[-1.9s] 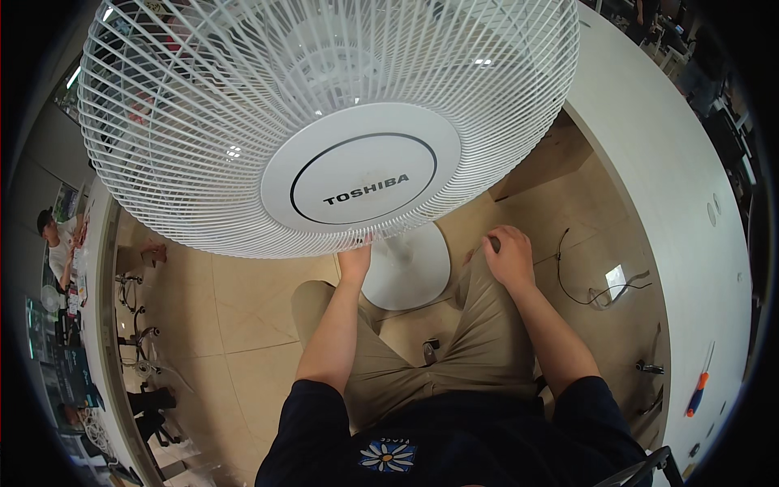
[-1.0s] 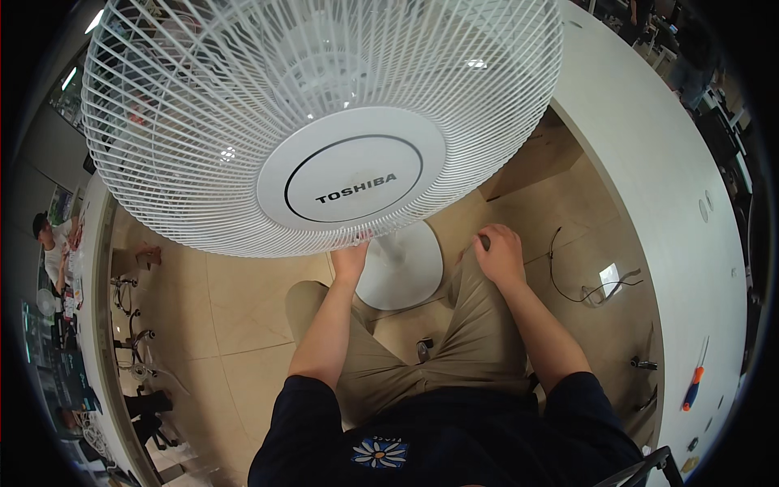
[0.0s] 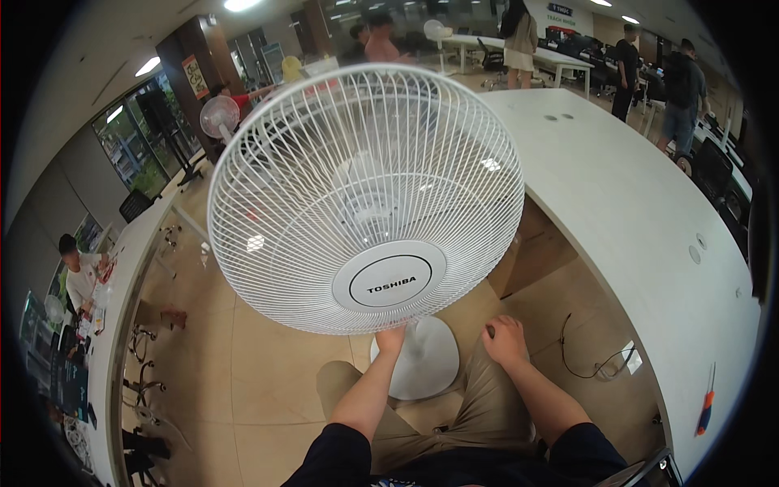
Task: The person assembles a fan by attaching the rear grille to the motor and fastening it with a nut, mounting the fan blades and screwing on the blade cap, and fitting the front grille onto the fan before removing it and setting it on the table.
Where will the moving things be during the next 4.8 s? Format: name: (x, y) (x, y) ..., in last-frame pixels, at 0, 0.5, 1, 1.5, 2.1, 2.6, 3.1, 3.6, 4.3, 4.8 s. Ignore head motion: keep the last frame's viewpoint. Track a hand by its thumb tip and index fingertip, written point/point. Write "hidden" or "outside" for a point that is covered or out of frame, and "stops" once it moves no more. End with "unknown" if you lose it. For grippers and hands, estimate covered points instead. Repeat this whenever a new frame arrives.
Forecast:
white pedestal fan: (387, 298) (390, 291) (392, 286) (385, 268) (379, 236) (382, 224) (382, 238) stops
white Toshiba front grille: (380, 243) (379, 257) (384, 250) (371, 224) (367, 181) (370, 167) (368, 178) stops
left hand: (409, 316)/(396, 305) (414, 313)/(397, 297) (410, 312)/(392, 295) (409, 292)/(389, 280) (402, 274)/(385, 267) (402, 268)/(383, 262) (391, 296)/(370, 283) (355, 360)/(346, 350) (348, 392)/(341, 397) (356, 396)/(352, 405)
right hand: (486, 330)/(490, 326) (484, 367)/(487, 351) (466, 377)/(469, 358) (466, 384)/(470, 362) (476, 398)/(478, 374) (475, 400)/(479, 376) (475, 397)/(480, 372) (471, 389)/(476, 362) (468, 372)/(472, 346) (506, 383)/(519, 382)

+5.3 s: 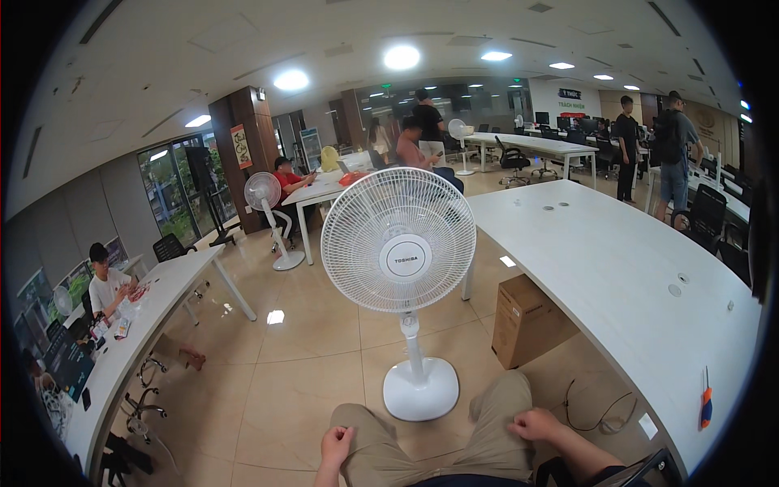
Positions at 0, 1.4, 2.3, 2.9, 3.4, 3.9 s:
left hand: (353, 430)/(349, 436) (384, 404)/(380, 404) (368, 406)/(365, 406) (374, 401)/(370, 402) (383, 399)/(380, 400) (385, 405)/(379, 405)
right hand: (510, 430)/(520, 427) (493, 383)/(499, 385) (478, 382)/(484, 385) (471, 386)/(480, 386) (477, 383)/(485, 384) (478, 377)/(487, 377)

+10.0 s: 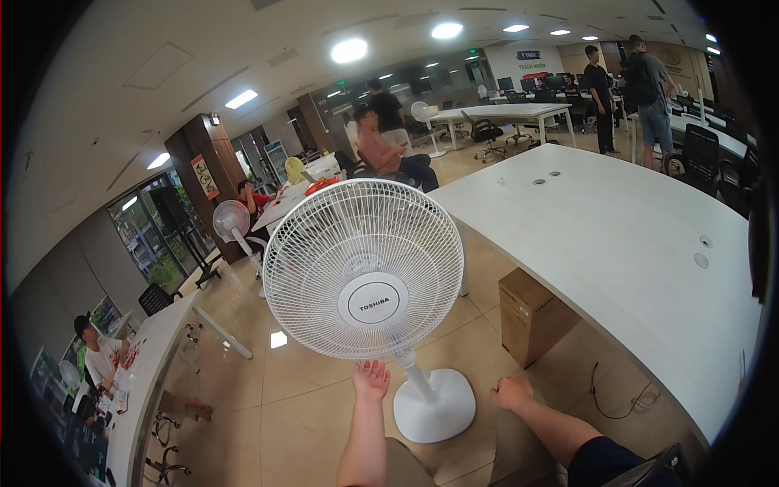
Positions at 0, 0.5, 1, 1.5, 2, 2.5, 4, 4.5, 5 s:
left hand: (355, 363)/(369, 362) (394, 428)/(387, 433) (390, 425)/(386, 432) (323, 379)/(333, 382) (291, 336)/(301, 326) (285, 335)/(298, 322) (292, 335)/(301, 324) (302, 340)/(306, 325) (311, 334)/(317, 321)
right hand: (493, 391)/(502, 391) (495, 389)/(503, 389) (494, 388)/(501, 388) (497, 308)/(492, 322) (481, 266)/(464, 282) (474, 267)/(453, 274) (471, 285)/(445, 285) (441, 323)/(417, 318) (429, 333)/(399, 328)

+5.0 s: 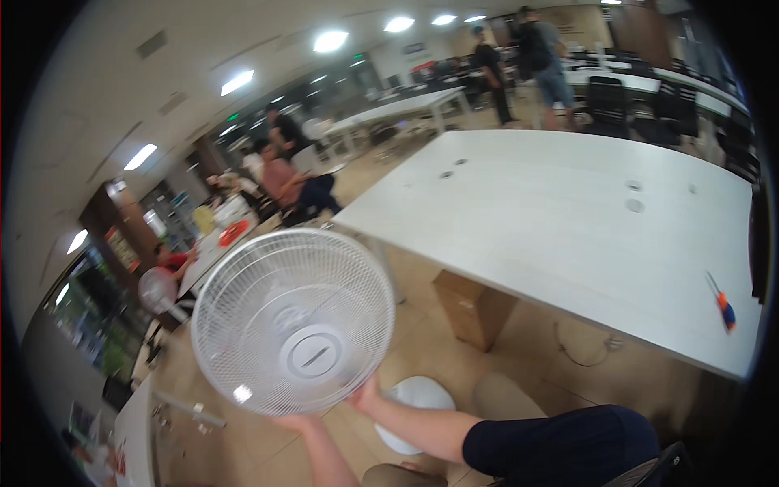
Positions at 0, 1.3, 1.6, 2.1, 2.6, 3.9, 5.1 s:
white pedestal fan: (341, 363) (335, 377) (336, 379) (336, 378) (339, 382) (336, 377) (327, 377)
white Toshiba front grille: (307, 343) (316, 339) (317, 342) (319, 336) (321, 334) (315, 342) (304, 360)
left hand: (264, 400)/(264, 384) (288, 401)/(297, 390) (324, 395)/(333, 389) (319, 397)/(326, 395) (320, 397)/(332, 392) (320, 395)/(326, 394) (250, 433)/(258, 411)
right hand: (374, 359)/(343, 364) (355, 378)/(338, 383) (357, 379)/(338, 387) (356, 379)/(339, 387) (360, 378)/(342, 386) (351, 387)/(340, 392) (363, 399)/(361, 383)

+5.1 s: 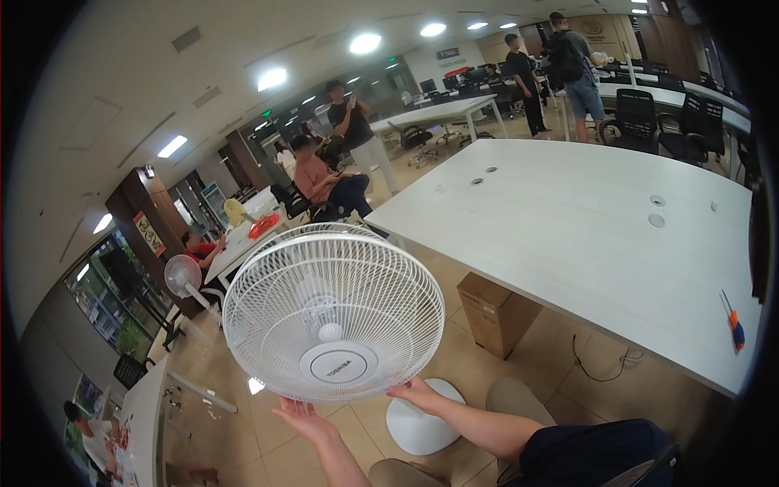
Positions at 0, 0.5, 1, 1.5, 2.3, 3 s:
white Toshiba front grille: (336, 346) (367, 419) (451, 467) (511, 423) (594, 301) (630, 256)
left hand: (272, 411)/(282, 392) (321, 457)/(329, 435) (337, 477)/(350, 453) (348, 473)/(370, 446) (396, 440)/(437, 418) (410, 441)/(444, 424)
right hand: (388, 389)/(388, 374) (438, 433)/(433, 407) (517, 421)/(516, 405) (605, 364)/(622, 344) (666, 319)/(690, 311) (684, 291)/(693, 282)

